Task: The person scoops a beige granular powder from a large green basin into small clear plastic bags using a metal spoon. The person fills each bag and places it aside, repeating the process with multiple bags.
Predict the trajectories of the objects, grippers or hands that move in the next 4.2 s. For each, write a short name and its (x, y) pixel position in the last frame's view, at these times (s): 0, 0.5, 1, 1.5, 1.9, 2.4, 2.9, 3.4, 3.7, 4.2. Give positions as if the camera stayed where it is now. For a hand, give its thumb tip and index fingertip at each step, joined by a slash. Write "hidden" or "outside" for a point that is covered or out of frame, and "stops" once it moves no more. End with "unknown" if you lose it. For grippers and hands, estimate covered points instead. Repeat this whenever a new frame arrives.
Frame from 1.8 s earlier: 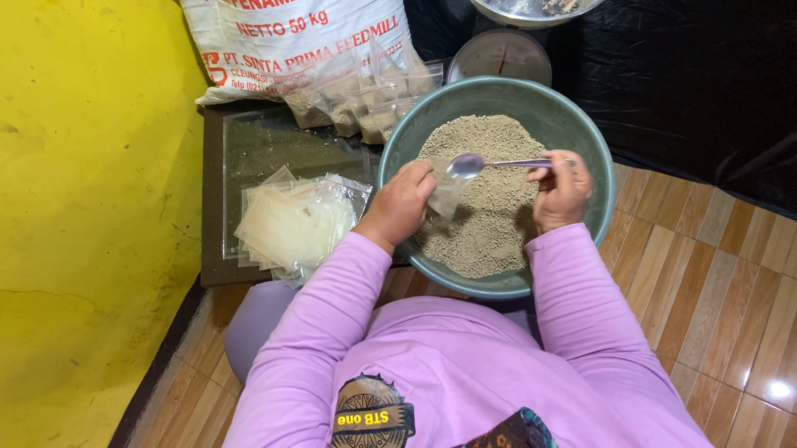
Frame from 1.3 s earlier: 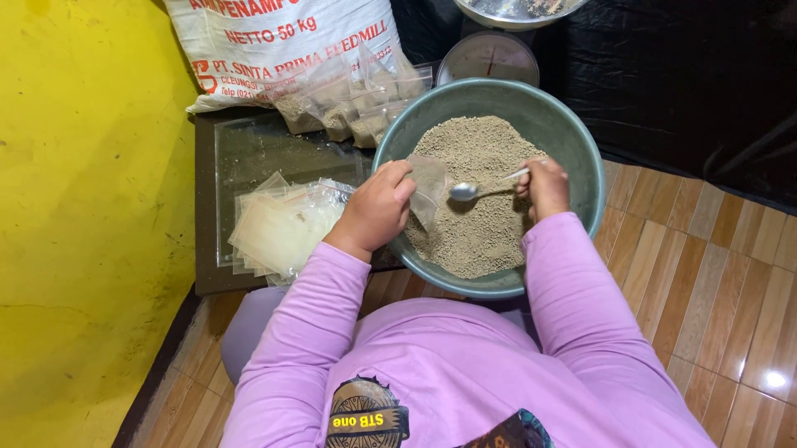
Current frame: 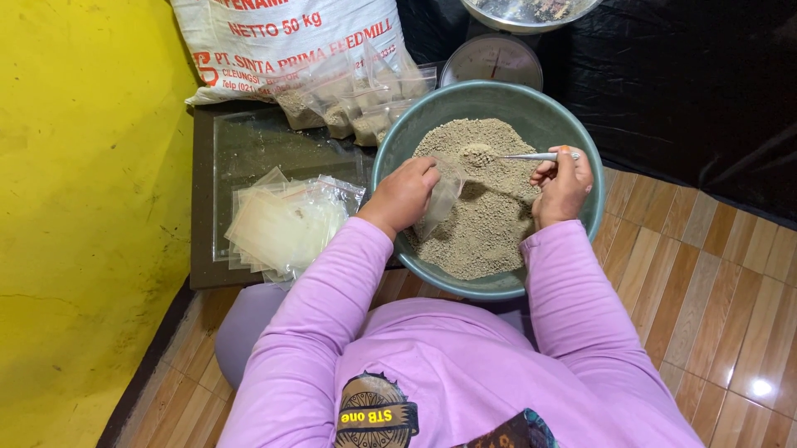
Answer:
metal spoon: (508, 156) (460, 184) (510, 173) (506, 202) (510, 181) (502, 166) (470, 166) (467, 164) (497, 181) (493, 190)
small clear plastic bag: (440, 202) (439, 196) (431, 198) (430, 203) (431, 202) (429, 199) stops
left hand: (433, 184)/(433, 182) (433, 184)/(433, 182) (418, 194)/(419, 189) (412, 203)/(415, 199) (414, 203)/(416, 198) (414, 196)/(416, 193) (415, 191)/(417, 187) (408, 191)/(408, 188) (404, 195)/(407, 191) (407, 200)/(410, 194)
right hand: (565, 149)/(556, 148) (471, 187)/(467, 183) (550, 160)/(548, 159) (537, 177)/(535, 187) (550, 162)/(540, 166) (553, 149)/(541, 151) (510, 139)/(503, 142) (507, 156)/(500, 157) (540, 164)/(532, 166) (532, 172)/(529, 174)

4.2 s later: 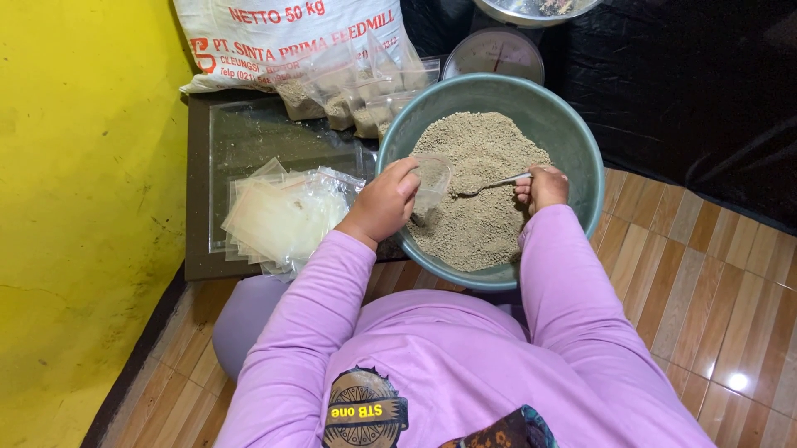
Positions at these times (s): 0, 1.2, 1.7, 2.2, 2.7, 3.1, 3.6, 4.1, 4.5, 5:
metal spoon: (493, 184) (451, 164) (512, 145) (477, 213) (496, 170) (496, 156) (429, 181) (436, 196) (413, 201) (418, 195)
small clear plastic bag: (430, 190) (427, 190) (425, 189) (427, 190) (425, 204) (424, 201) (423, 208) (422, 204) (413, 200) (415, 201)
left hand: (412, 190)/(416, 185) (414, 182)/(416, 177) (409, 181)/(411, 178) (411, 186)/(412, 183) (407, 208)/(408, 202) (405, 201)/(406, 196) (408, 202)/(412, 197) (401, 208)/(404, 202) (391, 200)/(392, 195) (394, 217)/(398, 211)
right hand: (532, 167)/(530, 169) (472, 161)/(465, 166) (565, 140)/(556, 137) (499, 188)/(497, 193) (535, 161)/(526, 161) (556, 145)/(545, 146) (444, 183)/(440, 184) (446, 200)/(441, 196) (422, 213)/(421, 207) (428, 199)/(423, 197)

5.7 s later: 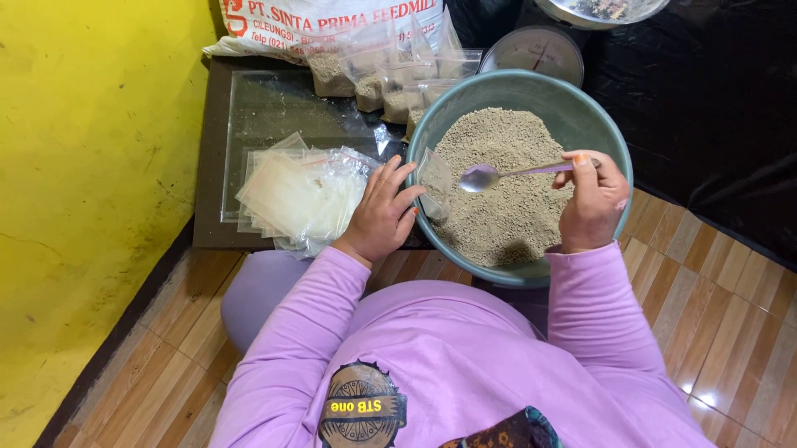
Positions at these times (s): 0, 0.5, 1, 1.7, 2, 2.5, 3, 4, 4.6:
metal spoon: (521, 172) (549, 171) (564, 161) (510, 160) (517, 150) (520, 155) (511, 159) (477, 179) (471, 173)
left hand: (415, 206)/(422, 189) (394, 204)/(380, 223) (270, 233)/(242, 205) (261, 255)/(234, 229) (261, 255)/(237, 230) stops
right hand: (582, 154)/(566, 152) (602, 168)/(592, 164) (601, 166)/(594, 162) (542, 164)/(539, 159) (559, 157)/(555, 153) (564, 162)/(560, 156) (560, 164)/(554, 159) (522, 178)/(512, 175) (507, 159)/(499, 171)

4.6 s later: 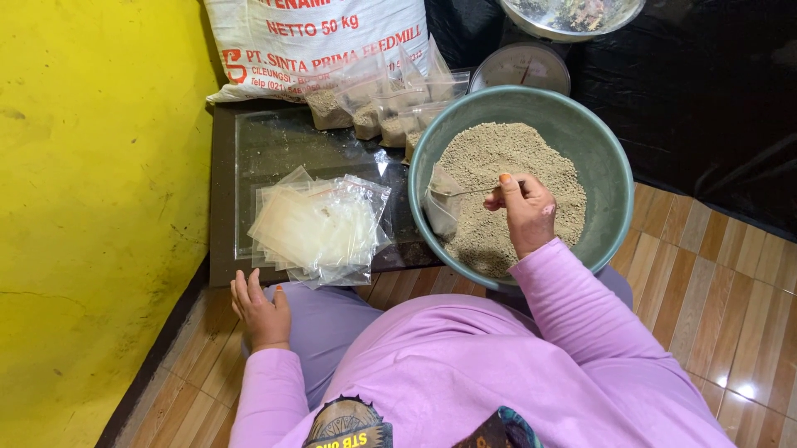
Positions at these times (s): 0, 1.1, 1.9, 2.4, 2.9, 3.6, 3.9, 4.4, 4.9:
metal spoon: (473, 190) (554, 167) (525, 171) (536, 167) (515, 178) (472, 200) (478, 197) (528, 210) (529, 208)
right hand: (506, 174)/(500, 186) (597, 164)/(586, 166) (553, 167)/(547, 163) (574, 166)/(568, 161) (561, 173)/(557, 170) (479, 205)/(476, 203) (494, 201)/(489, 198) (563, 180)/(559, 183) (565, 188)/(562, 192)

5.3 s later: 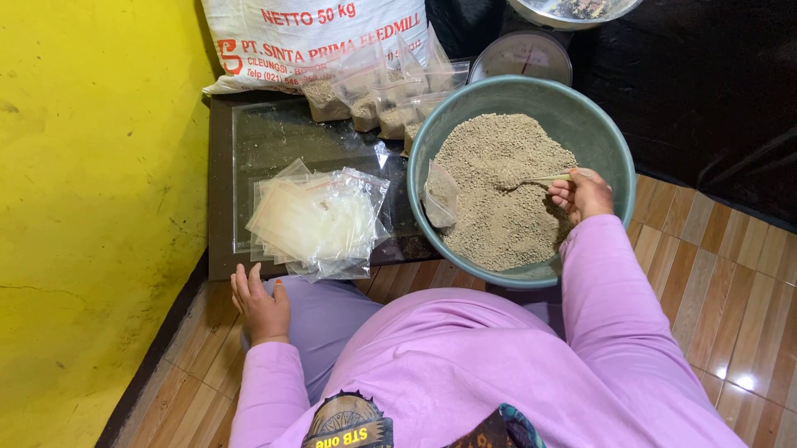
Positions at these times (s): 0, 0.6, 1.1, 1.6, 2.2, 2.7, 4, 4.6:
metal spoon: (533, 179) (528, 171) (502, 175) (471, 195) (452, 191) (457, 185) (541, 151) (508, 173)
small clear plastic bag: (440, 194) (440, 194) (440, 194) (449, 204) (449, 207) (447, 201) stops
left hand: (278, 286)/(258, 266) (356, 234)/(357, 220) (431, 191)/(428, 188) (438, 194)/(435, 192) (450, 218)/(446, 211) (443, 215)/(445, 210) (310, 253)/(279, 222) (282, 278)/(255, 256)
right hand: (574, 170)/(567, 170) (576, 164)/(569, 161) (550, 154)/(541, 153) (476, 194)/(472, 191) (460, 195)/(456, 192) (468, 190)/(461, 188) (572, 161)/(568, 154) (549, 171)/(541, 170)

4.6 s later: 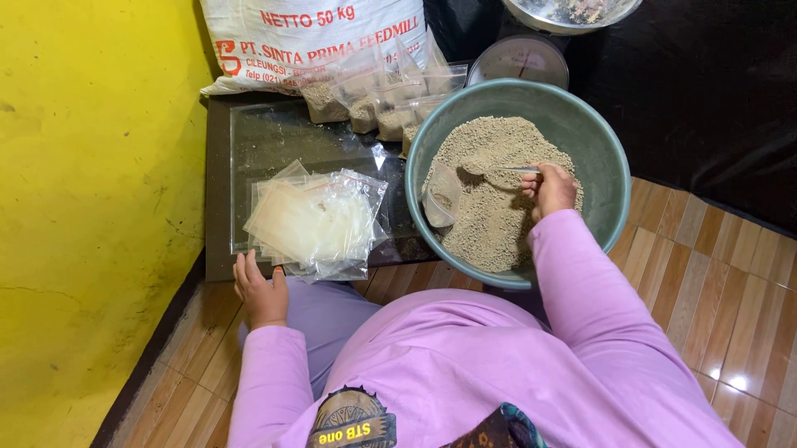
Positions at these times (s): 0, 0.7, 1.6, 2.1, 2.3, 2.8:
metal spoon: (504, 168) (515, 171) (482, 186) (525, 163) (536, 145) (511, 145)
right hand: (544, 165)/(537, 164) (564, 170)/(557, 164) (526, 161)/(516, 177) (558, 172)/(549, 164) (559, 161)/(548, 154) (522, 152)/(514, 148)

